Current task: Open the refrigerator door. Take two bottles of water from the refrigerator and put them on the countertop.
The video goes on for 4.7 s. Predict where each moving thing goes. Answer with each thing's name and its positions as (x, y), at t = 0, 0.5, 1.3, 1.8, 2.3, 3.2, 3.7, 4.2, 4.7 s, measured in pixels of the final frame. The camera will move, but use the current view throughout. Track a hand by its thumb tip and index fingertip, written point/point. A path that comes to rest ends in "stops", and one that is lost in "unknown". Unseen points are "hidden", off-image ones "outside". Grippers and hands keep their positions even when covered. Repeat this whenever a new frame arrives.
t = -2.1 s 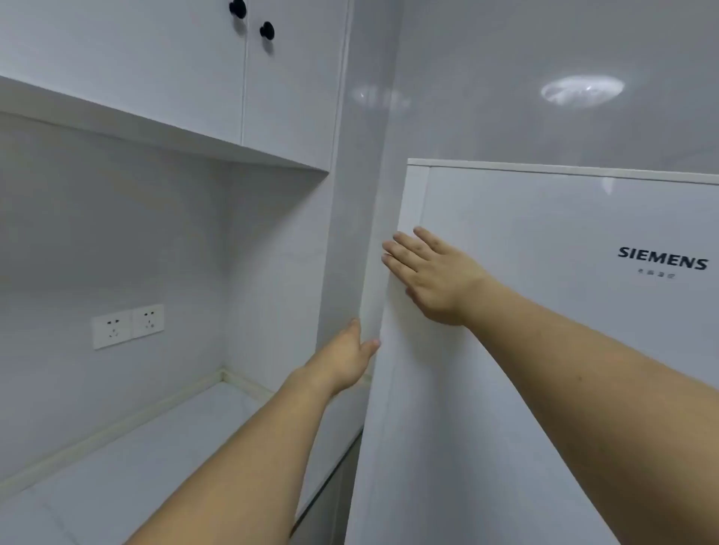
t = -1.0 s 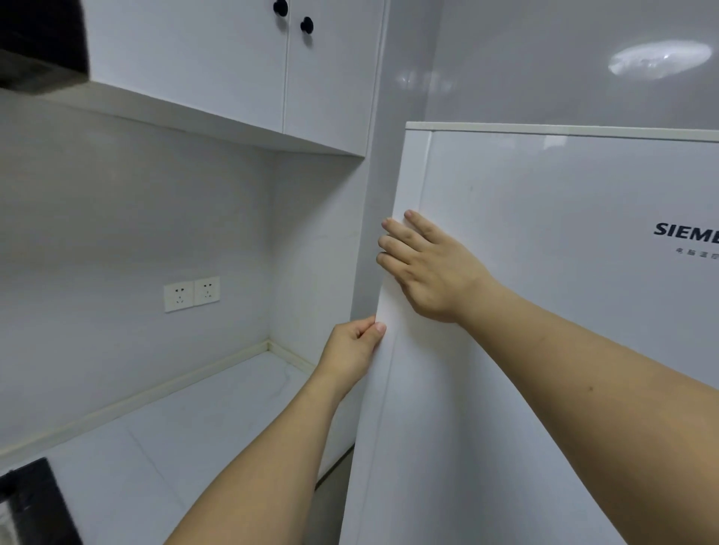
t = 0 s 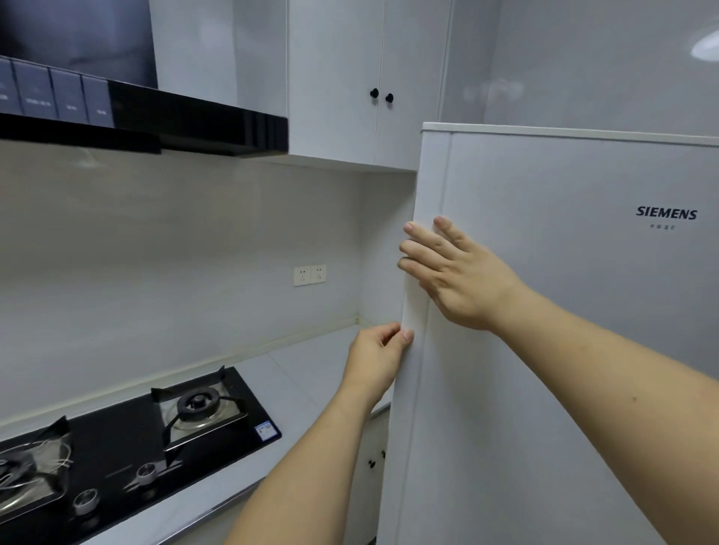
white refrigerator door: (562, 365) (607, 410) outside outside outside outside outside outside hidden
left hand: (410, 330)/(415, 330) (446, 390)/(438, 404) unknown
right hand: (423, 273)/(410, 256) (466, 312)/(440, 279) unknown

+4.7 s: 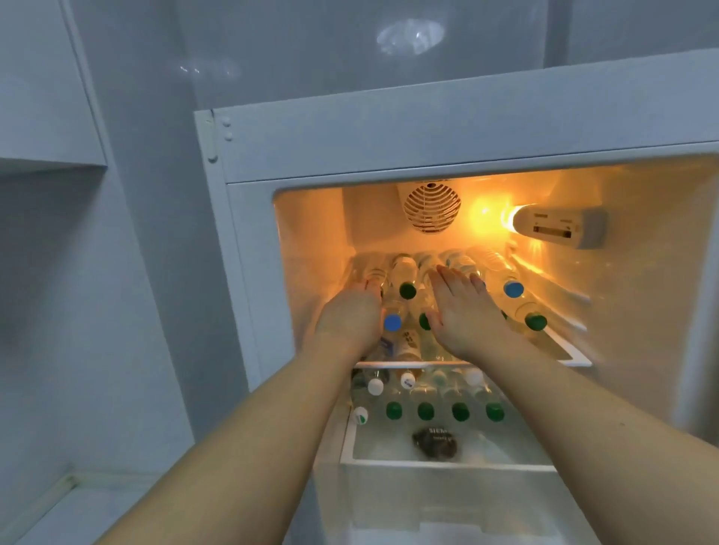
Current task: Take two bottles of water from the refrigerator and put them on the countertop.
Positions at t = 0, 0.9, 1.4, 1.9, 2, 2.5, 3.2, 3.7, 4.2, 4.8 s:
unlabeled green-capped water bottle: (374, 273) (374, 273) (378, 270) (370, 284) (372, 299) (266, 374) outside hidden hidden hidden
green-capped water bottle with green and white label: (404, 276) (404, 276) (407, 267) (415, 277) (416, 290) (390, 372) outside hidden hidden hidden
left hand: (377, 305)/(376, 284) (378, 290)/(371, 261) (373, 275)/(368, 265) (373, 249)/(358, 230) (375, 246)/(357, 231) (241, 257)/(232, 249) outside unknown
right hand: (428, 305)/(433, 265) (405, 290)/(397, 263) (405, 268)/(412, 249) (414, 250)/(427, 236) (414, 249)/(428, 236) (366, 252)/(384, 234) outside unknown

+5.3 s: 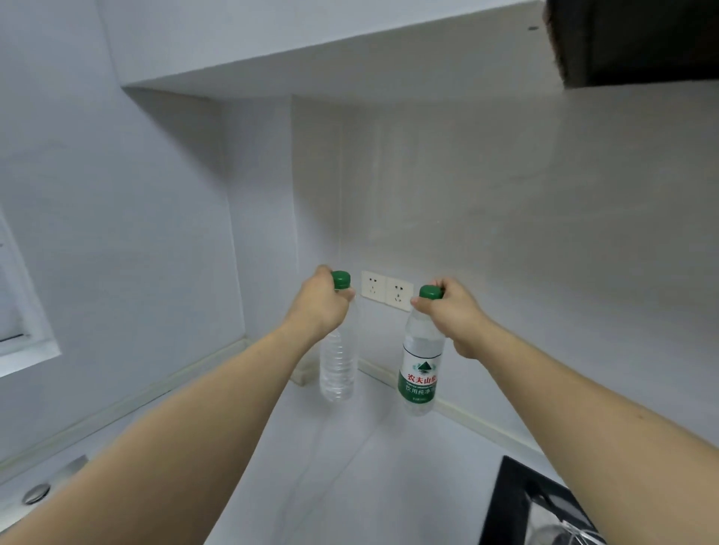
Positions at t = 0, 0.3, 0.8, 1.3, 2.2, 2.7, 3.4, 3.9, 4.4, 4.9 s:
unlabeled green-capped water bottle: (338, 340) (277, 314) (210, 308) (204, 318) (210, 318) (210, 309) hidden hidden hidden hidden
green-capped water bottle with green and white label: (421, 353) (350, 333) (270, 324) (245, 325) (242, 327) (242, 327) hidden hidden hidden hidden
left hand: (349, 286)/(336, 284) (294, 277)/(283, 277) (222, 291)/(214, 290) (217, 314)/(212, 311) (218, 310)/(212, 300) (288, 293)/(293, 275) (558, 357)/(571, 326) unknown
right hand: (413, 297)/(425, 292) (339, 287)/(349, 284) (262, 296)/(269, 292) (239, 305)/(244, 299) (239, 312)/(248, 303) (310, 313)/(322, 297) (619, 412)/(652, 379) unknown

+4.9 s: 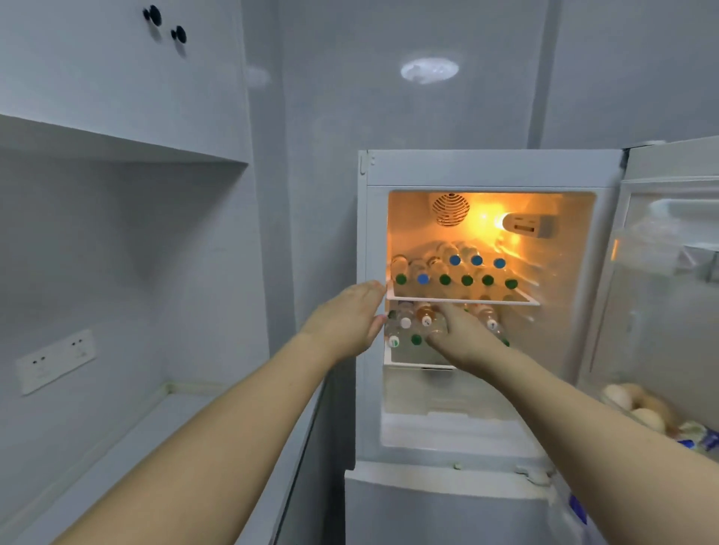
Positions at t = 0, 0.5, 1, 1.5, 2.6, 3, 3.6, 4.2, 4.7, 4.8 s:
blue-capped water bottle with blue label: (451, 254) (451, 254) (451, 254) (450, 251) (458, 261) (431, 277) (353, 317) (222, 396) outside hidden
blue-capped water bottle with blue label: (471, 254) (471, 254) (471, 254) (468, 250) (495, 261) (481, 281) (426, 311) (313, 365) outside outside
left hand: (386, 312)/(385, 283) (438, 277)/(436, 263) (449, 257)/(448, 241) (453, 264)/(462, 245) (466, 221)/(467, 222) (438, 232)/(437, 236) (360, 256)/(361, 262) (217, 306)/(211, 318) outside unknown
right hand: (429, 330)/(425, 305) (473, 282)/(480, 264) (477, 260)/(484, 249) (467, 258)/(479, 244) (497, 219)/(500, 223) (482, 236)/(485, 238) (422, 255)/(426, 259) (296, 303)/(306, 310) outside outside

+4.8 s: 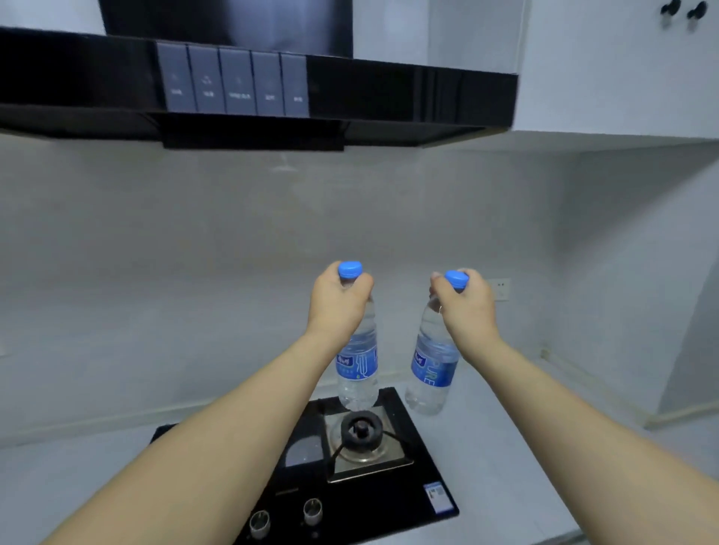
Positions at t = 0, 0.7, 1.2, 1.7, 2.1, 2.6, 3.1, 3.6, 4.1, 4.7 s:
blue-capped water bottle with blue label: (356, 339) outside outside outside outside outside outside outside outside outside
blue-capped water bottle with blue label: (435, 346) (37, 407) outside outside outside outside outside outside outside outside
left hand: (365, 282)/(361, 286) outside outside outside outside outside outside outside outside outside
right hand: (434, 275)/(440, 285) (45, 313)/(58, 320) outside outside outside outside outside outside outside outside

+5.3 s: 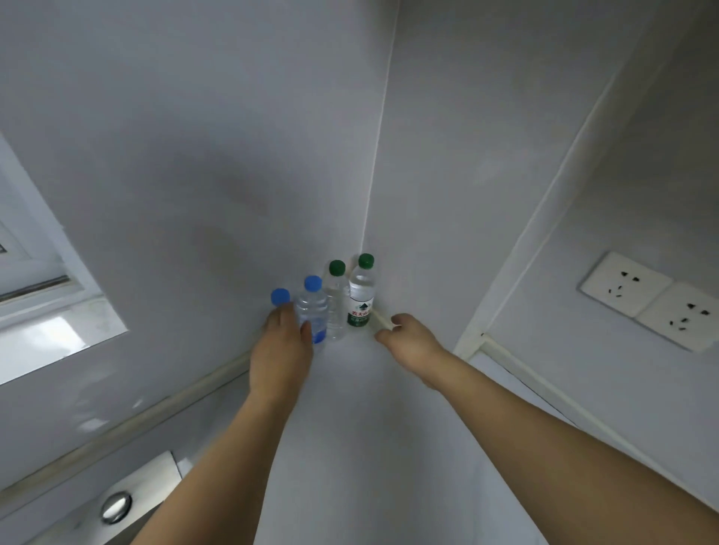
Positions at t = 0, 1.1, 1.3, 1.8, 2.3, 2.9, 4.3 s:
left hand: (304, 325)/(290, 308) outside outside unknown
right hand: (378, 332)/(390, 321) outside unknown

